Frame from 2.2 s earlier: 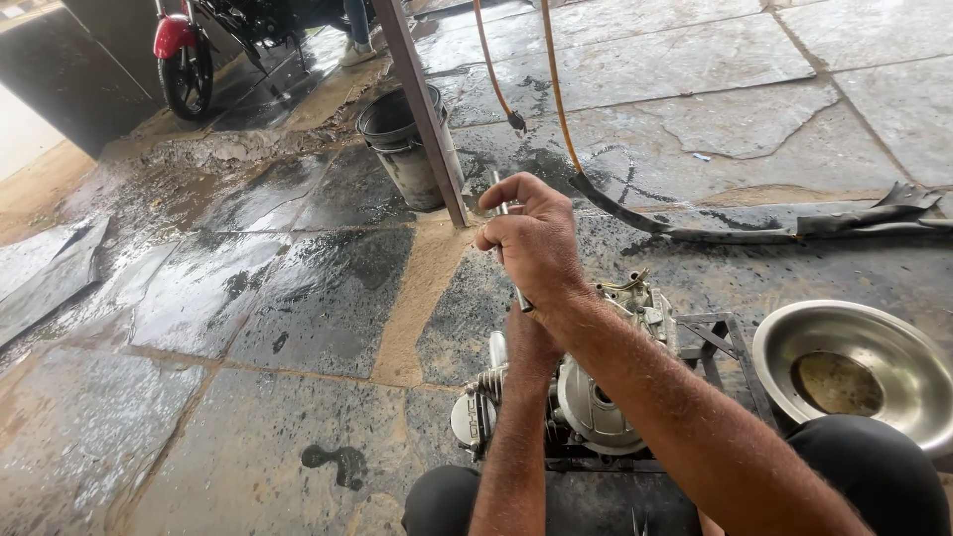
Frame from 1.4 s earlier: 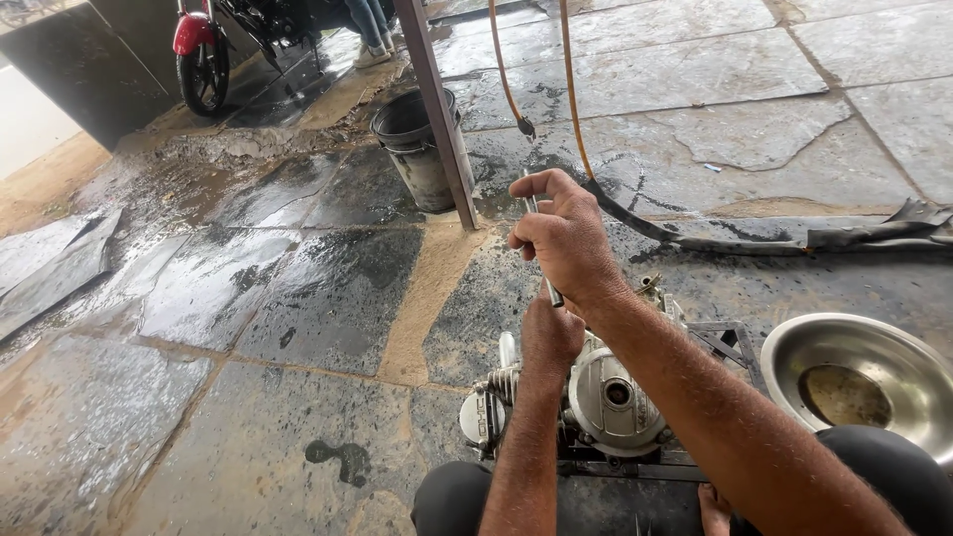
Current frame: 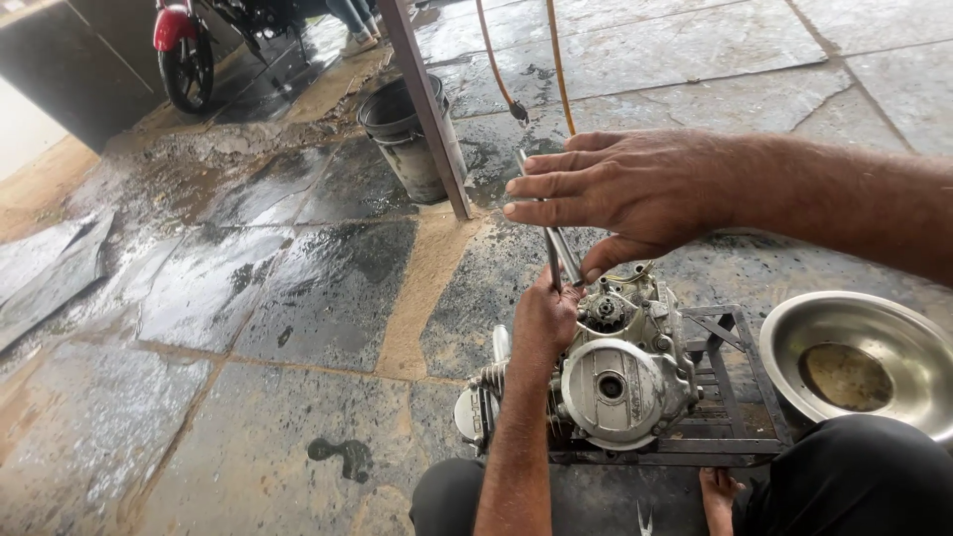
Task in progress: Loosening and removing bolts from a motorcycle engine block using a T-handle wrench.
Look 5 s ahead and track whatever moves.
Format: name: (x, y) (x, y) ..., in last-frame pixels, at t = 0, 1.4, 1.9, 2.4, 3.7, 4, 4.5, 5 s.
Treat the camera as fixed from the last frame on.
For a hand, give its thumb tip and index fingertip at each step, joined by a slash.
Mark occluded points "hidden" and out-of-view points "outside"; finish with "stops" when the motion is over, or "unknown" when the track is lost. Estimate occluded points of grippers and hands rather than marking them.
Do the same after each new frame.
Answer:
steel T-handle wrench: (551, 250) (535, 262) (525, 257) (526, 260) (539, 261) (534, 262) (539, 261) (550, 255)
left hand: (579, 284)/(568, 263) (577, 284)/(577, 290) (578, 283)/(572, 278) (577, 286)/(569, 279) (566, 283)/(565, 290) (556, 280)/(560, 291) (556, 274)/(562, 272) (565, 272)/(565, 278)
right hand: (596, 284)/(503, 213) (511, 304)/(550, 242) (487, 300)/(541, 237) (481, 297)/(539, 235) (477, 255)/(545, 241) (473, 248)/(544, 237) (479, 276)/(542, 228) (494, 273)/(553, 228)

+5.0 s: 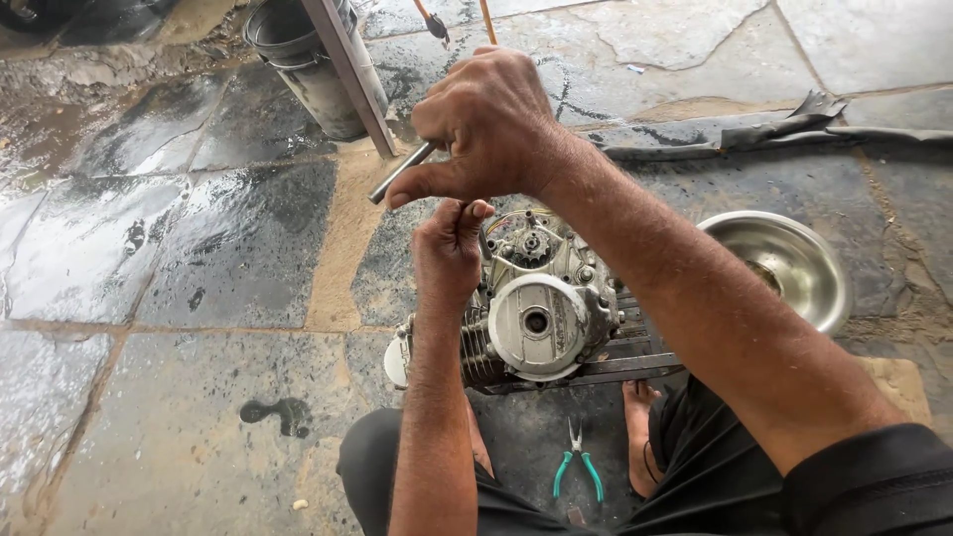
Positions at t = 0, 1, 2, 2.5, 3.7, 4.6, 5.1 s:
steel T-handle wrench: (465, 186) (455, 196) (435, 190) (520, 197) (523, 196) (510, 215) (514, 218)
left hand: (484, 205)/(486, 211) (478, 207)/(478, 211) (509, 224)/(505, 238) (562, 219)/(557, 208) (567, 233)/(565, 219) (549, 231)/(545, 235) (555, 233)/(545, 240)
right hand: (397, 207)/(463, 153) (395, 169)/(447, 151) (412, 135)/(463, 137) (507, 134)/(554, 153) (531, 153)/(533, 150) (513, 166)/(547, 167) (526, 178)/(532, 158)

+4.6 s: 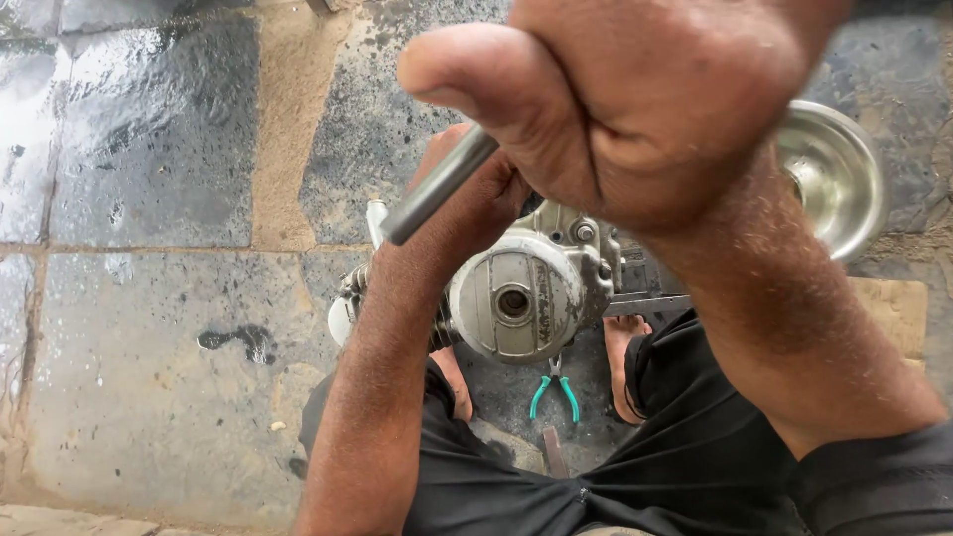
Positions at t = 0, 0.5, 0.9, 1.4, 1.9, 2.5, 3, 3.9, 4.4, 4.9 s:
steel T-handle wrench: (476, 149) (483, 153) (537, 75) (581, 37) (559, 120) (498, 145) (511, 153) (528, 161) (541, 167) (525, 155)
left hand: (539, 154)/(534, 157) (548, 158)/(533, 165) (562, 133)/(563, 141) (567, 105)/(544, 102) (553, 127)/(560, 127) (541, 143)/(551, 136) (543, 144)/(552, 130) (454, 218)/(440, 187) (530, 199)/(521, 131) (514, 144)/(517, 119)
right hand: (468, 98)/(537, 85) (497, 116)/(510, 64) unknown

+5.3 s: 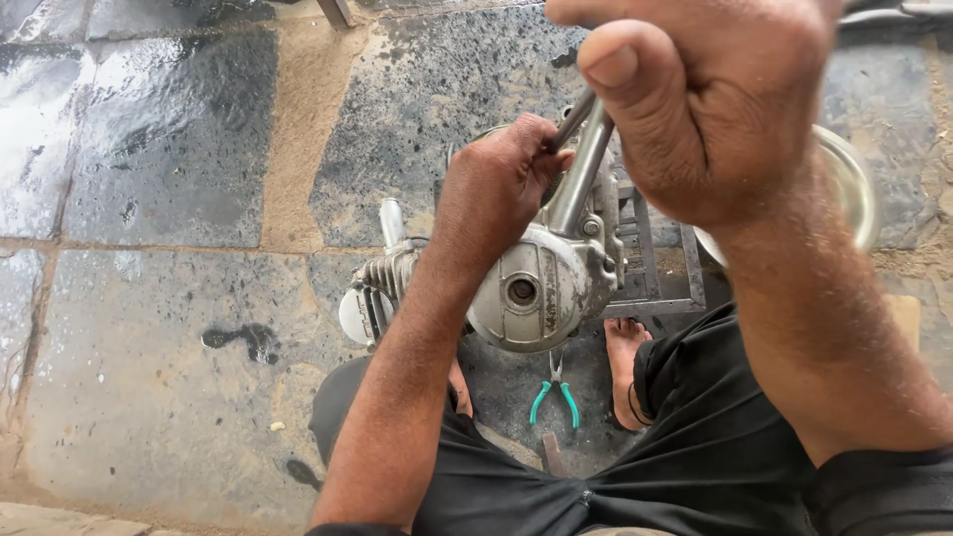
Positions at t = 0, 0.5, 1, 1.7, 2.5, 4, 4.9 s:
steel T-handle wrench: (584, 116) (605, 104) (590, 41) (556, 7) (667, 136) (673, 152) (671, 151)
left hand: (571, 154)/(556, 147) (581, 167)/(563, 153) (579, 135)/(568, 129) (579, 108)/(560, 113) (490, 163)/(489, 153) (504, 174)/(493, 179) (502, 174)/(493, 178)
right hand: (641, 87)/(596, 43) (678, 58)/(580, 38) (578, 96)/outside (553, 66)/(556, 55) (679, 156)/(678, 133) (653, 164)/(632, 145) (646, 163)/(625, 142)

